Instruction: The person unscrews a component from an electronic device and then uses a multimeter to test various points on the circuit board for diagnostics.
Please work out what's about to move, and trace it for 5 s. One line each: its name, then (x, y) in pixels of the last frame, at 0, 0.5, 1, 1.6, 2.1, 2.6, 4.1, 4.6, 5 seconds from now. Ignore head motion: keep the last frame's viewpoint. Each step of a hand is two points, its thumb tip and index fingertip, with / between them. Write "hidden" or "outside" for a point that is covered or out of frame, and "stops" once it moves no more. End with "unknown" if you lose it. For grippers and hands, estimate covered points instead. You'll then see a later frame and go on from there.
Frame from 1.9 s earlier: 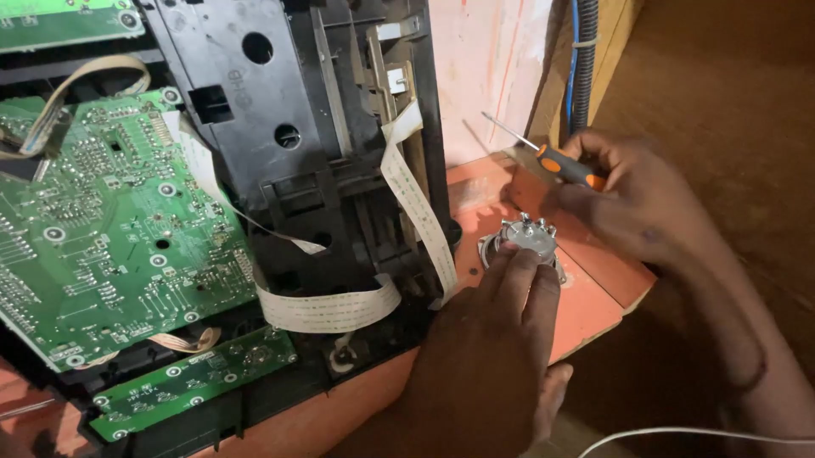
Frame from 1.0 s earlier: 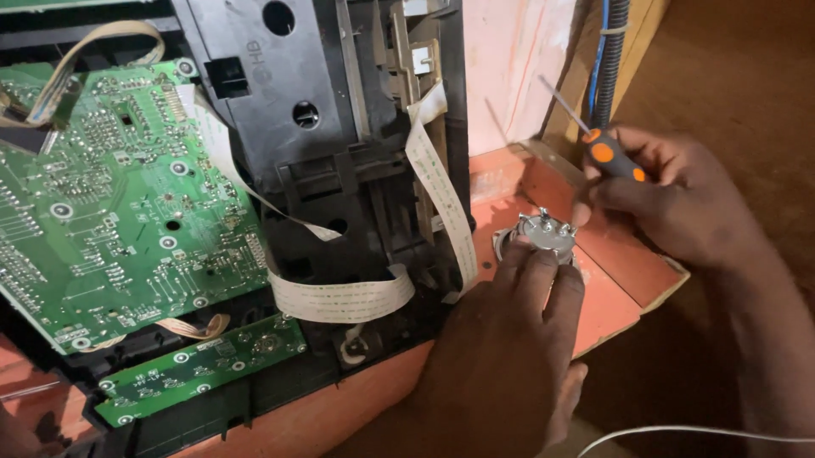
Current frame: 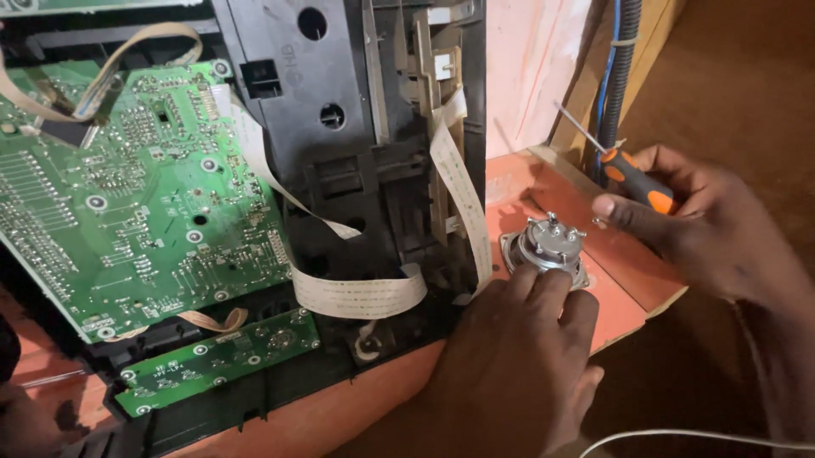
orange and black screwdriver: (629, 176) (696, 151) (694, 194) (668, 155) (595, 171) (609, 168) (616, 180) (630, 166) (647, 150)
small round metal speaker with screws on its magnet: (548, 251) (548, 251) (548, 251) (566, 258) (582, 265) hidden hidden hidden (592, 202)
small silver screw: (599, 221) (652, 210) (639, 272) hidden hidden hidden hidden hidden hidden
left hand: (600, 379)/(579, 323) (629, 322)/(600, 320) (633, 306)/(633, 260) (582, 270)/(572, 270) (533, 268)/(588, 203) (596, 265)/(583, 204) (580, 204)/(597, 184) (585, 198)/(600, 167) (559, 217)/(601, 151)
right hand: (597, 205)/(616, 200) (648, 202)/(671, 190) (645, 243)/(647, 235) (614, 186)/(632, 193) (591, 198)/(621, 206) (586, 183)/(626, 205) (588, 210)/(571, 197) (594, 196)/(612, 209) (609, 174)/(612, 186)

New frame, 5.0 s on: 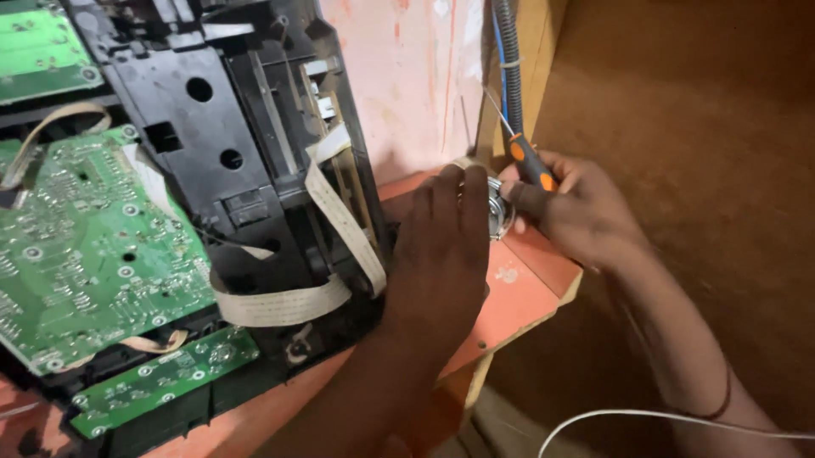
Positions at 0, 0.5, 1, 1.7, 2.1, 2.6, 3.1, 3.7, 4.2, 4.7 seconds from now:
orange and black screwdriver: (530, 162) (519, 161) (628, 254) (572, 286) (605, 289) (627, 291) (622, 304) (609, 304) (601, 303) (622, 293)
small round metal speaker with screws on its magnet: (492, 210) (500, 230) (485, 224) (484, 224) (486, 222) (491, 217) (492, 216) (492, 213) (482, 214) (464, 219)
left hand: (455, 227)/(475, 170) (458, 266)/(485, 204) (457, 251)/(457, 193) (455, 245)/(458, 201) (457, 256)/(460, 198) (452, 272)/(463, 192) (436, 273)/(479, 198) (457, 252)/(501, 203) (471, 235)/(498, 196) (459, 233)/(467, 204)
right hand: (503, 184)/(506, 194) (495, 190)/(500, 188) (601, 242)/(615, 233) (546, 280)/(555, 267) (577, 276)/(589, 273) (599, 268)/(614, 272) (593, 283)/(605, 281) (580, 287)/(591, 287) (572, 288)/(582, 289) (598, 275)/(607, 277)

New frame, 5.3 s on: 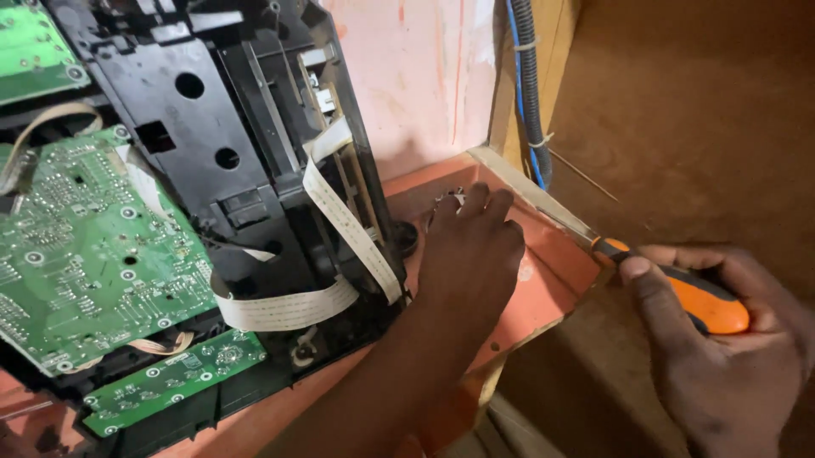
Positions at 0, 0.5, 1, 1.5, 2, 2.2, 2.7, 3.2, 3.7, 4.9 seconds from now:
orange and black screwdriver: (669, 282) (706, 266) (649, 255) (555, 296) (506, 167) (466, 178) (438, 206) (430, 212) (461, 177) hidden
small round metal speaker with screws on its magnet: (451, 204) (437, 233) stops
small silver screw: hidden hidden (529, 262) (486, 280) hidden hidden hidden hidden hidden hidden
left hand: (495, 244)/(500, 247) (509, 236)/(516, 214) (518, 252)/(498, 290) (481, 277)/(470, 307) (496, 305)/(500, 330) (503, 339)/(495, 363) (497, 369)/(482, 396) (491, 379)/(479, 399) (497, 389)/(488, 406) outside
right hand: (640, 255)/(654, 262) (682, 243)/(689, 245) (574, 267)/(561, 237) (476, 294)/(473, 276) (488, 170)/(487, 152) (450, 177)/(443, 159) (419, 239)/(415, 214) (415, 236)/(422, 233) (436, 198)/(424, 199) (444, 262)/(455, 254)

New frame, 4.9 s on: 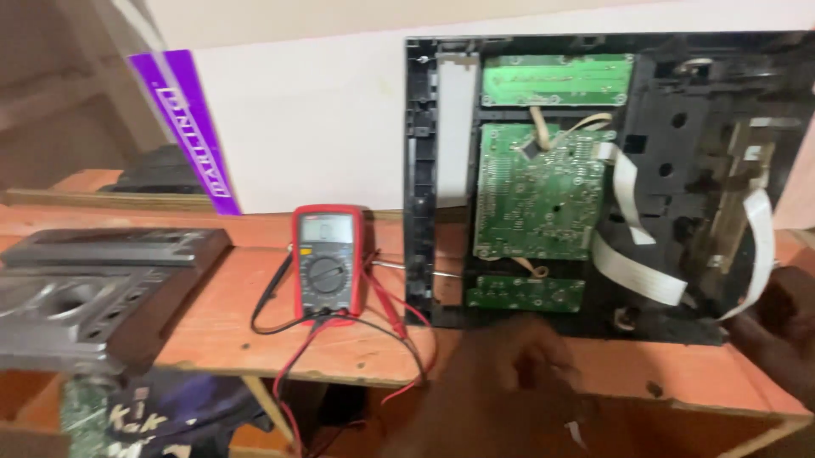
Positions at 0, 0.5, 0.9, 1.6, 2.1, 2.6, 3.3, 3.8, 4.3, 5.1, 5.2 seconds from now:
red multimeter probe: (387, 305) (387, 305) (387, 305) (343, 294) (340, 299) (417, 323) (573, 347) (627, 232) (616, 214) (572, 244) (571, 244)
black multimeter probe: (275, 282) (275, 282) (262, 287) (242, 293) (242, 302) (237, 293) (488, 306) (518, 244) (470, 226) (476, 207) (477, 204)
left hand: (549, 376)/(566, 372) (324, 285)/(329, 276) (249, 245)/(253, 241) (257, 259)/(258, 262) (239, 265)/(258, 248) (234, 302)/(258, 292) (471, 303)/(488, 292) (501, 237)/(530, 219) (504, 210)/(508, 198) (493, 209)/(498, 234) (494, 214)/(495, 232)

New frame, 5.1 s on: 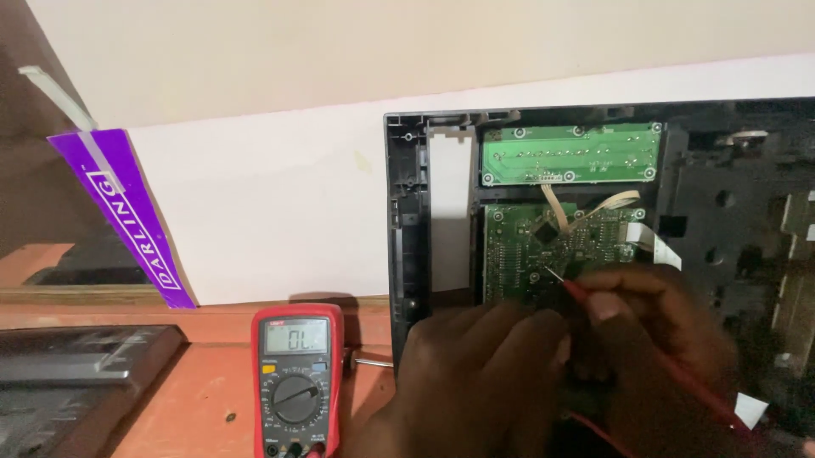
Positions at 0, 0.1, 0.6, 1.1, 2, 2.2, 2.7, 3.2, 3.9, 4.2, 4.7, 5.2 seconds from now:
red multimeter probe: (637, 337) (635, 336) (579, 309) (577, 308) (578, 310) (576, 311) (578, 313) (577, 314) stops
black multimeter probe: (523, 314) (524, 311) (528, 294) (504, 284) (503, 281) (504, 282) stops
left hand: (556, 330)/(563, 364) (559, 340)/(559, 361) (521, 304)/(509, 314) (514, 308)/(500, 342) (517, 316)/(499, 347) (521, 315)/(499, 341) (514, 313)/(503, 336) (511, 311)/(500, 337) (520, 315)/(505, 345) (516, 314)/(501, 341) (516, 318)/(502, 340) (514, 321)/(499, 340)
right hand: (598, 302)/(587, 288) (596, 302)/(583, 288) (558, 308)/(551, 269) (555, 304)/(553, 264) (557, 303)/(554, 265) (556, 307)/(549, 267) (558, 306)/(550, 265) (557, 307)/(547, 269) (548, 311)/(549, 270) stops

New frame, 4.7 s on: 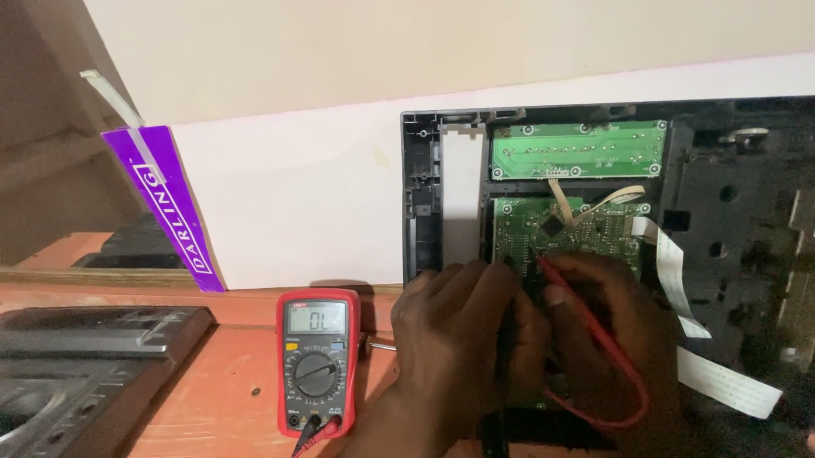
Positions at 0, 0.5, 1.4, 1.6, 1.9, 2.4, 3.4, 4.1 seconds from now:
black multimeter probe: (509, 270) (506, 271) (508, 305) (505, 312) (504, 316) (506, 312) stops
left hand: (518, 298)/(504, 318) (516, 301)/(501, 318) (513, 300)/(504, 316) (514, 299)/(501, 323) (515, 296)/(505, 320) (514, 299)/(499, 318) (521, 299)/(505, 321) (530, 293)/(522, 300)

